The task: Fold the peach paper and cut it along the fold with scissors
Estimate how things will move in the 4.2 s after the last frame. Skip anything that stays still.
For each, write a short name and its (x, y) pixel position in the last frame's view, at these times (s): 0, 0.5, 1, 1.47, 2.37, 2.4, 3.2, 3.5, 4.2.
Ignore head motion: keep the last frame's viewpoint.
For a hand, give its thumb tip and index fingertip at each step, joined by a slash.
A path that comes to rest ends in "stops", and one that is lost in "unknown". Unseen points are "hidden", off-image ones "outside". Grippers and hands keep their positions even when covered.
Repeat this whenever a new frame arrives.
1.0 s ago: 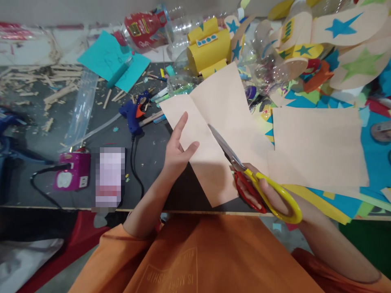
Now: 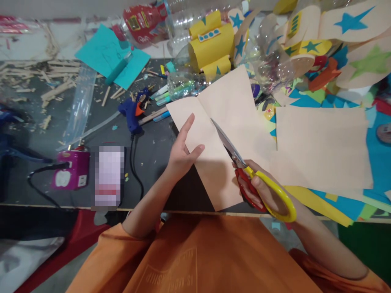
peach paper sheet with a fold crease: (215, 142) (213, 148) (214, 150) (213, 149) (217, 151) (217, 151) (217, 152) (218, 152) (220, 154)
scissors with yellow and red handles: (246, 171) (245, 173) (243, 176) (242, 173) (241, 168) (241, 168) (241, 167) (243, 167) (242, 161)
left hand: (206, 147)/(194, 115) (197, 140)/(189, 116) (200, 144)/(189, 115) (198, 144)/(188, 114) (203, 145)/(195, 117) (203, 146)/(195, 117) (203, 143)/(196, 117) (204, 143)/(195, 118) (209, 148)/(202, 121)

